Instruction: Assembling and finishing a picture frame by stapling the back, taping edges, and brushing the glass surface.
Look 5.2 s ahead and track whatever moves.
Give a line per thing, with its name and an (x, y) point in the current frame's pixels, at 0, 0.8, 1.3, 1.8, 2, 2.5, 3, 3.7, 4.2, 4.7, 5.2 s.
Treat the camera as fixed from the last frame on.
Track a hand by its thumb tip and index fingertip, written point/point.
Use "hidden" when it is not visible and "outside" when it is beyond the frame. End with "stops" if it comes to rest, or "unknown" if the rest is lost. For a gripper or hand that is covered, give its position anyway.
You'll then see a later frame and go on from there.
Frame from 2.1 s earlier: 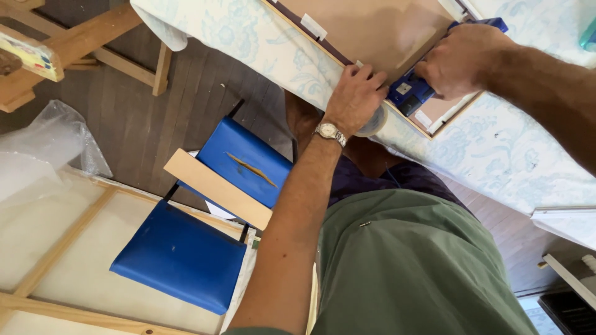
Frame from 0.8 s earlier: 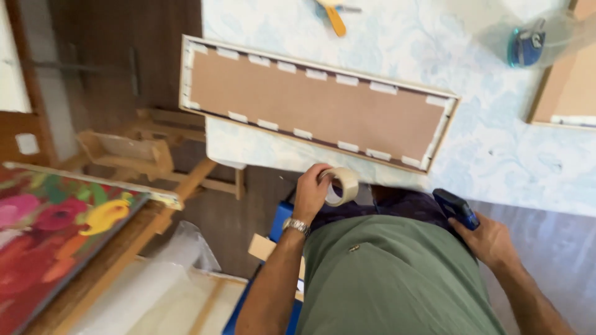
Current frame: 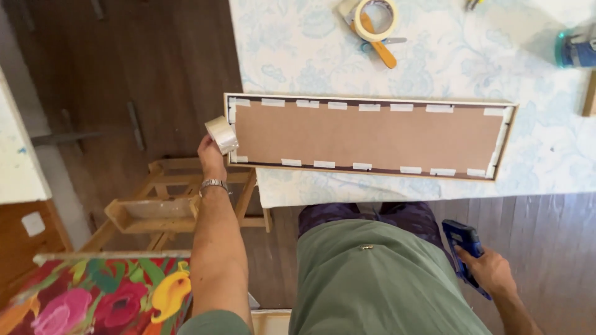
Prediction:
long gold picture frame: (365, 136) (390, 140) stops
blue staple gun: (464, 249) (452, 241) (433, 222) (319, 169) (299, 156) (295, 142) (293, 137) (292, 137) (291, 138) (352, 198) (383, 204)
clear packing tape roll: (222, 135) (268, 164) (276, 157) (288, 96) (290, 95) (286, 90) (289, 92) (288, 94) (289, 97) (285, 98) (288, 194)
left hand: (221, 139)/(220, 132) (262, 160)/(261, 166) (264, 152)/(262, 146) (280, 85)/(281, 83) (281, 84)/(283, 76) (283, 113)/(290, 108) (285, 114)/(290, 109) (283, 110)/(288, 110) (284, 114)/(289, 113) (281, 116)/(286, 111) (284, 201)/(280, 210)
right hand: (458, 247)/(469, 259) (448, 249)/(455, 257) (428, 234)/(438, 247) (313, 185)/(322, 185) (294, 171)/(303, 173) (285, 158)/(298, 158) (283, 151)/(295, 152) (284, 148)/(295, 153) (284, 155)/(295, 156) (342, 200)/(350, 208) (377, 200)/(378, 214)

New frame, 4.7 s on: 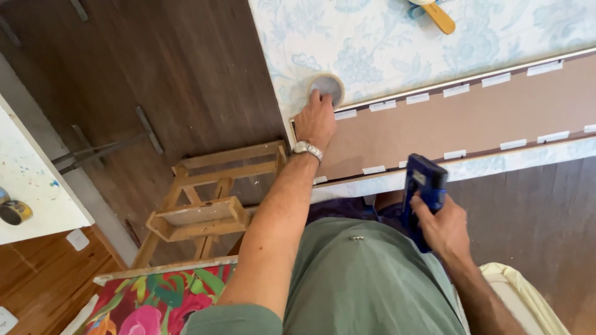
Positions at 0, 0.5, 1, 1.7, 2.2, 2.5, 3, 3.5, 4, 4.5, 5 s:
long gold picture frame: (452, 121) (452, 121) (452, 121) (452, 121) (446, 112) (448, 106) (448, 103) (454, 99) (444, 107) stops
blue staple gun: (424, 197) (463, 200) (445, 179) (356, 155) (337, 169) (336, 169) (336, 166) (338, 163) (493, 151) (520, 254) (506, 259)
clear packing tape roll: (326, 91) (347, 198) (346, 198) (345, 202) (344, 199) (344, 197) (346, 196) (348, 197) (347, 204) (349, 196) (344, 193)
left hand: (325, 113)/(329, 106) (345, 206)/(340, 215) (366, 211)/(351, 207) (331, 190)/(334, 186) (331, 187)/(332, 185) (332, 183)/(332, 183) (330, 183)/(332, 182) (333, 181)/(334, 180) (336, 188)/(339, 187) (340, 185)/(342, 178) (332, 184)/(335, 178)
right hand: (415, 202)/(421, 207) (457, 198)/(455, 210) (449, 196)/(465, 196) (365, 161)/(370, 156) (342, 177)/(347, 164) (341, 174)/(348, 163) (348, 173)/(347, 156) (351, 173)/(350, 155) (496, 170)/(515, 164) (512, 261)/(523, 279) (506, 277)/(501, 279)

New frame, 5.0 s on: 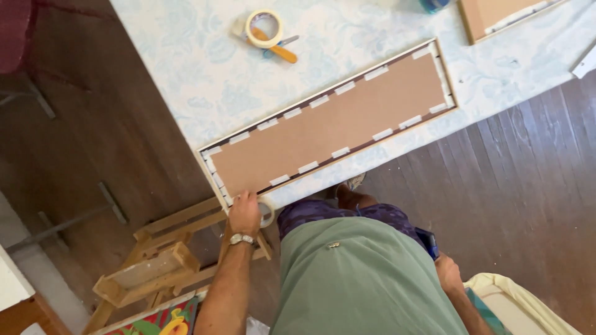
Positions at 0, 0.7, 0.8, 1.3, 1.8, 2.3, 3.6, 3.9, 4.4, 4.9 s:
blue staple gun: (426, 245) (473, 237) (472, 233) (441, 221) (412, 129) outside hidden hidden hidden hidden
clear packing tape roll: (264, 212) (265, 209) (266, 209) (270, 208) (257, 111) (197, 15) hidden hidden hidden hidden
left hand: (250, 206)/(254, 200) (249, 205)/(252, 204) (250, 204)/(253, 204) (258, 202)/(257, 198) (252, 114)/(242, 115) (199, 24)/(198, 26) (329, 91)/(336, 82) (334, 96)/(338, 84) (200, 178)/(190, 173) (233, 213)/(223, 209)
right hand: (428, 261)/(430, 266) (469, 247)/(479, 258) (468, 245)/(478, 259) (434, 221)/(446, 237) (410, 147)/(414, 138) outside (356, 152)/(356, 159) (354, 151)/(355, 158) (440, 133)/(441, 132) (449, 112)/(451, 107)

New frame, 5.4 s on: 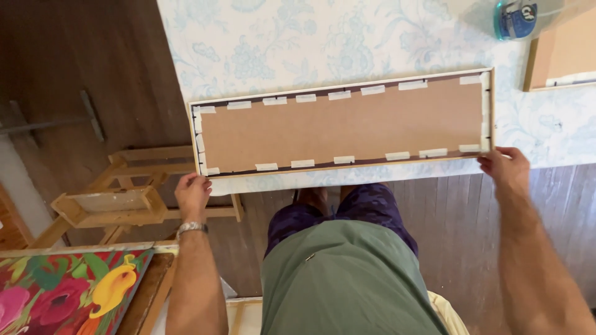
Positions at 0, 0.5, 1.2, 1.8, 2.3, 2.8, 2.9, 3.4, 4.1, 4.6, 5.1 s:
long gold picture frame: (343, 125) (349, 103) (356, 80) (357, 89) (346, 124) (354, 122) (354, 122) (349, 116) stops
flat brush with orange handle: (302, 7) (302, 7) (302, 7) (302, 7) (302, 7) (302, 7) (302, 7) (302, 7) (327, 94) (233, 116) (331, 105)
left hand: (204, 179)/(201, 174) (157, 138)/(156, 128) (126, 98)/(154, 80) (138, 96)/(149, 111) (178, 119)/(189, 129) (194, 120)/(201, 127) (193, 122)/(198, 127) (225, 191)/(239, 209) (239, 217)/(241, 221) (214, 209)/(216, 209) (208, 196)/(211, 197)
right hand: (487, 153)/(492, 150) (559, 100)/(559, 87) (571, 52)/(564, 37) (574, 40)/(544, 42) (495, 86)/(488, 109) (484, 87)/(488, 92) (479, 89)/(501, 85) outside (337, 123)/(338, 121) (224, 155)/(232, 135) (328, 140)/(333, 132)

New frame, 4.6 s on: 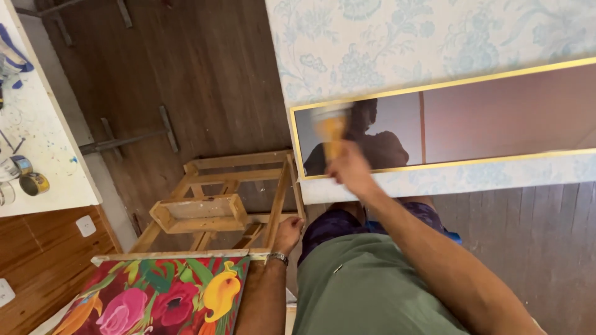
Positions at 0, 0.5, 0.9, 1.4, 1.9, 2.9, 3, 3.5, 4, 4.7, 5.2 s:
flat brush with orange handle: (332, 128) (442, 114) (275, 162) (312, 177) (310, 168) (323, 173) (311, 176) (302, 171) (348, 168) (410, 180) (442, 180)
left hand: (303, 219)/(302, 219) (298, 207)/(297, 208) (300, 207)/(297, 207) (298, 212)/(296, 213) (301, 217)/(300, 218) (302, 217)/(302, 217) (302, 217)/(302, 217) (304, 221)/(303, 220) (303, 220)/(302, 219) (303, 208)/(300, 208) (316, 207)/(310, 209)
right hand: (330, 168)/(335, 148) (450, 152)/(453, 143) (301, 179)/(304, 177) (323, 173)/(324, 172) (317, 162)/(318, 162) (331, 162)/(336, 168) (319, 165)/(322, 168) (306, 160)/(318, 164) (374, 161)/(370, 165) (437, 199)/(423, 186) (466, 195)/(450, 186)

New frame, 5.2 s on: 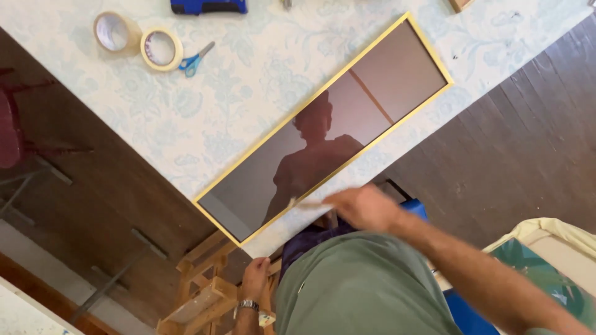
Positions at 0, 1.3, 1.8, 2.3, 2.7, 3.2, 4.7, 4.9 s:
flat brush with orange handle: (309, 205) (409, 48) (426, 32) (367, 129) (369, 175) (423, 36) (237, 144) (222, 117)
left hand: (267, 259)/(267, 261) (280, 237)/(282, 239) (274, 238)/(276, 240) (274, 242)/(276, 243) (274, 241)/(277, 242) (277, 239)/(280, 239) (252, 263)/(256, 262) (245, 259)/(248, 257)
right hand: (333, 206)/(323, 202) (450, 46)/(435, 47) (469, 43)/(451, 36) (346, 132)/(356, 124) (388, 163)/(378, 167) (440, 42)/(429, 34) (248, 138)/(262, 142) (252, 128)/(267, 95)

